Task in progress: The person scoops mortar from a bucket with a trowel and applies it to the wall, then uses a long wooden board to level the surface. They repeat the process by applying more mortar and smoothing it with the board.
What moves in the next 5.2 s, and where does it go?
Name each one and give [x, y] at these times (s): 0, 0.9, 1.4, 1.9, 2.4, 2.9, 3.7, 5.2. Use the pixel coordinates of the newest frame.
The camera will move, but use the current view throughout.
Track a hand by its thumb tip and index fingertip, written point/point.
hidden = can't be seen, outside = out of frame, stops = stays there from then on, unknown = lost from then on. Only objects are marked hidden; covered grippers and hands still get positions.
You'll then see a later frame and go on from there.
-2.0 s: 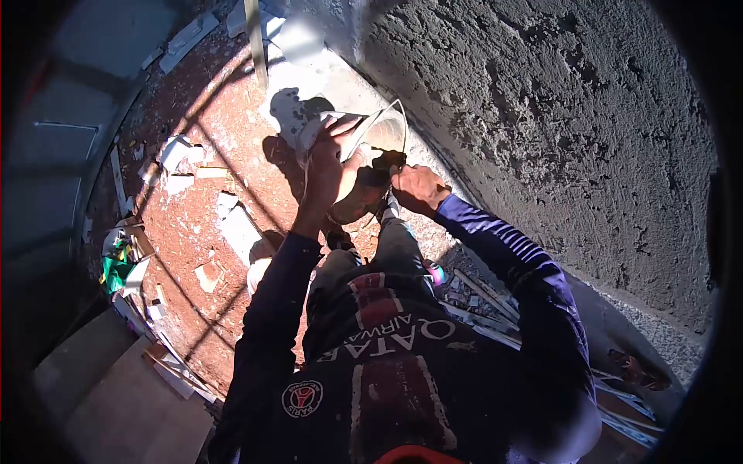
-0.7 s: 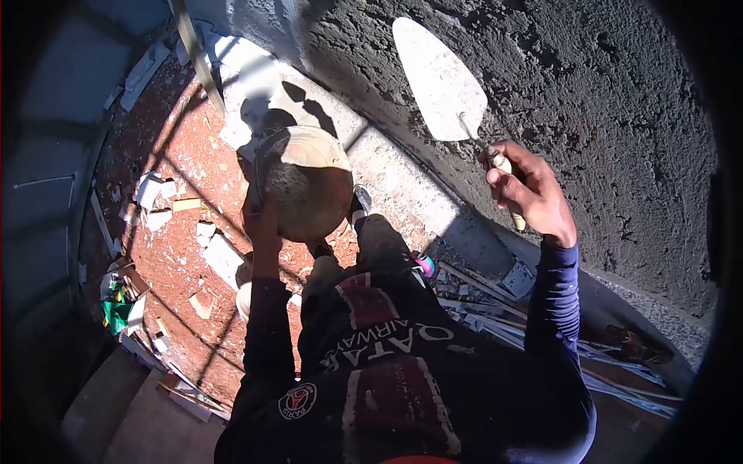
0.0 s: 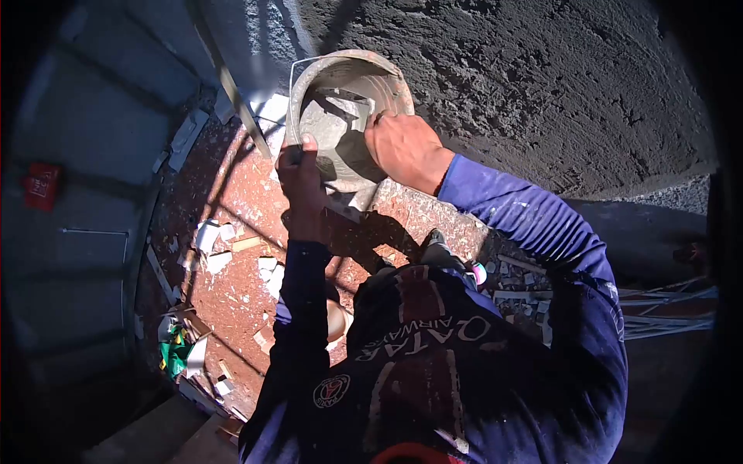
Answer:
mortar-stained bucket with wire handle: [348, 119] [389, 138] [411, 197] [420, 247] [460, 251] [482, 182] [519, 132] [452, 201]
masonry trowel: [345, 121] [383, 166] [417, 206] [461, 228] [495, 190] [482, 197] [473, 134] [470, 198]
left hand: [308, 139]/[309, 140] [359, 134]/[350, 104] [371, 198]/[365, 189] [400, 255]/[393, 252] [445, 255]/[439, 257] [469, 187]/[455, 173] [506, 142]/[487, 86] [429, 213]/[419, 207]
right hand: [382, 146]/[392, 142] [418, 180]/[421, 178] [441, 237]/[444, 237] [486, 239]/[487, 241] [526, 195]/[519, 193] [510, 207]/[513, 205] [508, 164]/[511, 160] [502, 225]/[500, 213]

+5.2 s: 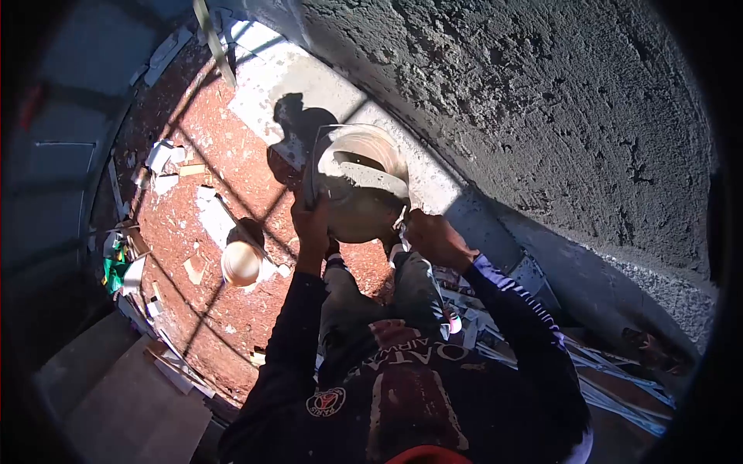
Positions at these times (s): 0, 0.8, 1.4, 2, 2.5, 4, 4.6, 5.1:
mortar-stained bucket with wire handle: [359, 183] [287, 58] [273, 43] [281, 34] [275, 27] [264, 153] [297, 255] [332, 191]
masonry trowel: [377, 188] [258, 79] [292, 41] [298, 64] [321, 21] [275, 183] [427, 133] [452, 80]
left hand: [323, 191]/[318, 180] [142, 118]/[173, 82] [124, 112]/[132, 70] [132, 98]/[138, 55] [122, 105]/[121, 55] [212, 178]/[216, 176] [275, 276]/[268, 275] [314, 204]/[306, 198]
right hand: [407, 233]/[412, 217] [220, 207]/[243, 196] [280, 189]/[290, 150] [299, 195]/[312, 161] [291, 177]/[302, 136] [274, 236]/[288, 220] [443, 143]/[439, 146] [403, 132]/[411, 132]

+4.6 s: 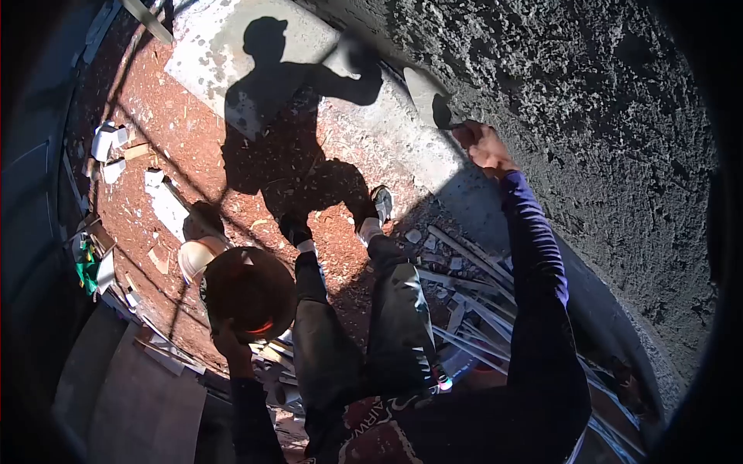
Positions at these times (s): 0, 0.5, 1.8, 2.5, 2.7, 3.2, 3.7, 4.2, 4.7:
mortar-stained bucket with wire handle: [248, 293] [282, 210] [238, 49] stops
masonry trowel: [433, 104] [522, 51] [204, 95] [194, 52] [194, 52] [194, 52] hidden hidden hidden
long wooden leveling board: [142, 14] [142, 14] [142, 14] [142, 14] hidden hidden [69, 74] [246, 101] [354, 93]
left hand: [228, 318]/[221, 312] [257, 236]/[247, 222] [137, 225]/[139, 223] unknown
right hand: [462, 137]/[454, 139] [402, 188]/[420, 179] [186, 108]/[192, 111] [196, 151]/[199, 154] [164, 161]/[176, 163] [154, 217]/[173, 222] [204, 221]/[182, 190] [449, 246]/[432, 228] [482, 195]/[474, 193]

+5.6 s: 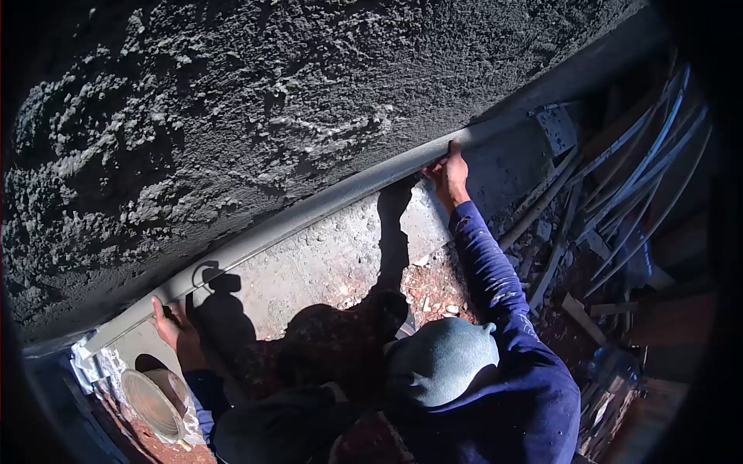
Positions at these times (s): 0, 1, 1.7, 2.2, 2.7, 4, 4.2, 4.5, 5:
long wooden leveling board: [296, 218] [275, 216] [282, 198] [274, 207] [279, 194] [285, 197] [275, 205] [278, 200] [277, 194]
left hand: [152, 298]/[152, 307] [130, 291]/[126, 287] [113, 297]/[117, 286] [120, 307]/[124, 302] [132, 288]/[130, 282] [153, 277]/[145, 265] [107, 303]/[111, 295] [92, 317]/[96, 312] [128, 287]/[123, 276]
right hand: [456, 140]/[442, 158] [478, 123]/[466, 132] [507, 102]/[488, 107] [433, 142]/[420, 154] [505, 106]/[490, 115] [520, 102]/[505, 105] [468, 121]/[449, 127] [437, 130]/[419, 148] [525, 96]/[504, 93]

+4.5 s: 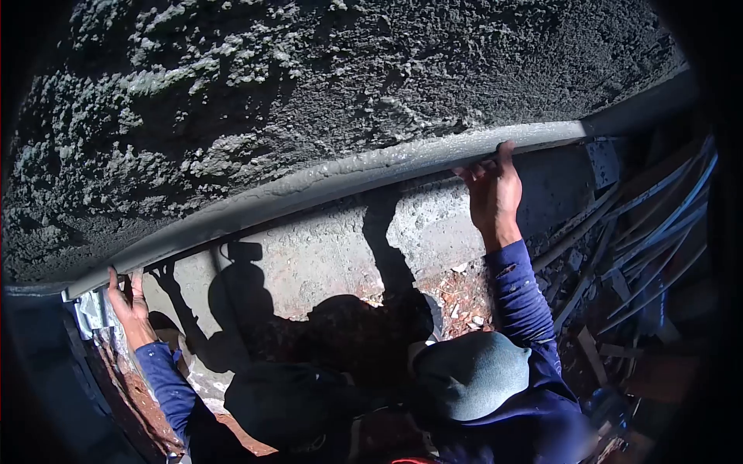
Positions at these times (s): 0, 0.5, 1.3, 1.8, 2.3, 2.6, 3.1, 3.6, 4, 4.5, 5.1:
long wooden leveling board: [325, 182] [309, 180] [319, 169] [341, 158] [304, 160] [309, 200] [245, 195] [307, 201] [237, 166] [248, 200] [199, 190]
left hand: [111, 267]/[116, 263] [165, 243]/[159, 231] [164, 238]/[140, 232] [83, 275]/[86, 264] [107, 258]/[103, 245] [143, 263]/[144, 258] [111, 260]/[105, 249] [166, 257]/[151, 255] [85, 263]/[83, 252] [135, 256]/[124, 257] [71, 278]/[72, 272]
right hand: [511, 144]/[491, 157] [587, 128]/[568, 120] [601, 123]/[583, 120] [556, 122]/[530, 123] [595, 115]/[574, 115] [496, 158]/[481, 168] [568, 128]/[551, 138] [522, 149]/[514, 164] [596, 112]/[578, 123] [575, 129]/[565, 146] [553, 110]/[525, 116]

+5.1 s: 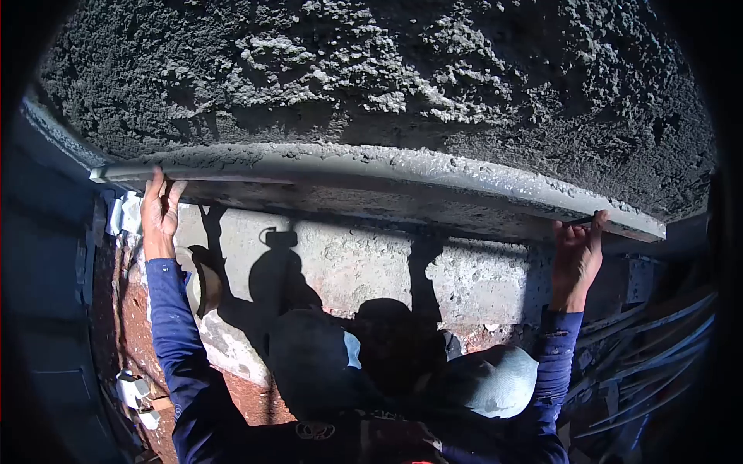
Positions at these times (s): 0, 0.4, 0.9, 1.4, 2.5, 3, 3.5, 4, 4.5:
long wooden leveling board: [377, 168] [398, 157] [396, 147] [357, 102] [431, 10] [437, 114] outside outside hidden
left hand: [160, 171]/[160, 167] [259, 152]/[229, 137] [139, 160]/[146, 156] [186, 103]/[172, 96] [98, 101]/[108, 92] [180, 104]/[166, 96] [75, 106]/[81, 100] [94, 66]/[94, 62] unknown
right hand: [609, 215]/[590, 214] [657, 233]/[645, 227] [628, 200]/[606, 197] [681, 221]/[671, 212] [708, 185]/[698, 185] [683, 219]/[674, 214] [703, 169]/[697, 154] unknown

